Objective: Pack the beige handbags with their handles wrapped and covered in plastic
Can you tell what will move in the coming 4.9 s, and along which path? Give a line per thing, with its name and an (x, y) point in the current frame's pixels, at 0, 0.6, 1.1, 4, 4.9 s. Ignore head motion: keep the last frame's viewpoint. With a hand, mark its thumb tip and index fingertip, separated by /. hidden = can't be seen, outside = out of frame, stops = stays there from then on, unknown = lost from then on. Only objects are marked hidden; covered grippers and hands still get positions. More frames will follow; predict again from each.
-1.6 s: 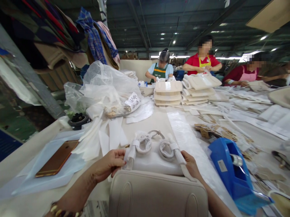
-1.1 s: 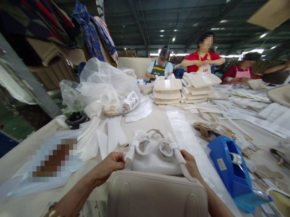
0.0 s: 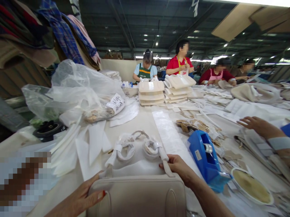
beige handbag with wrapped handles: (137, 192) (139, 192) (143, 192) (137, 196) (154, 190)
left hand: (99, 190)/(102, 175) (107, 184)/(109, 168) (110, 183)/(114, 171) (111, 197)/(99, 173) unknown
right hand: (160, 169)/(163, 167) (168, 176)/(172, 174) (174, 179)/(167, 175) (171, 188)/(169, 176) (193, 199)/(173, 183)

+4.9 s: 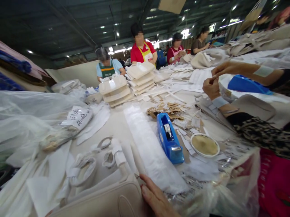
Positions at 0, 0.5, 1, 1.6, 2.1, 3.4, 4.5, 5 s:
beige handbag with wrapped handles: (104, 199) (103, 201) (102, 206) (98, 205) (95, 208) (100, 215) (112, 183) (114, 183)
right hand: (143, 188)/(137, 177) (142, 179)/(135, 175) (135, 170)/(137, 158) (123, 179)/(124, 176) (130, 178)/(130, 181) (118, 177)/(122, 167) (105, 197)/(106, 187) (184, 162)/(181, 155)

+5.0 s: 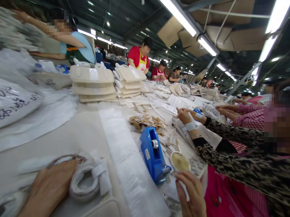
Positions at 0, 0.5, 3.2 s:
beige handbag with wrapped handles: outside outside (75, 198)
right hand: (174, 184)/(170, 176) (150, 177)/(152, 179) (77, 157)/(82, 159)

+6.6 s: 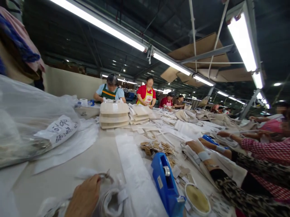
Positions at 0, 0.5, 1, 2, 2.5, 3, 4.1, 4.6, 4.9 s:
beige handbag with wrapped handles: (102, 208) (104, 208) outside outside outside outside outside outside outside
left hand: (98, 181)/(103, 183) (103, 181)/(107, 185) (98, 201)/(104, 198) unknown

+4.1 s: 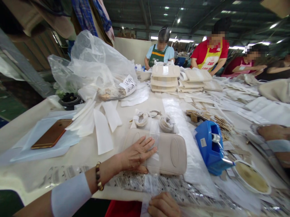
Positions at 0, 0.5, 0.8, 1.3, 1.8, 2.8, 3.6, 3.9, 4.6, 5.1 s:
translucent white wrapping strip: hidden hidden hidden (150, 184) (149, 186) (153, 151) (154, 144) stops
left hand: (146, 175)/(156, 150) (151, 173)/(153, 161) (152, 172)/(154, 159) (149, 174)/(155, 154) (150, 172)/(155, 153) (148, 162)/(151, 159) (153, 152)/(156, 146) (152, 154)/(156, 147) stops

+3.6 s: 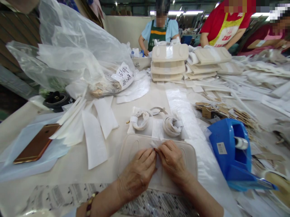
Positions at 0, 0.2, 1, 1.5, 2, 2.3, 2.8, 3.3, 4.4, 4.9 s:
piece of clear tape: hidden hidden hidden (259, 199) (183, 160) (153, 145) (155, 143) (153, 148) hidden hidden
right hand: (160, 147)/(159, 156) (165, 147)/(162, 144) (260, 160)/(257, 166) (264, 206)/(252, 206) (207, 199)/(212, 212) (160, 144)/(159, 147) (156, 141)/(155, 128) (163, 178)/(146, 163) outside/(252, 214) (256, 211)/(248, 210)

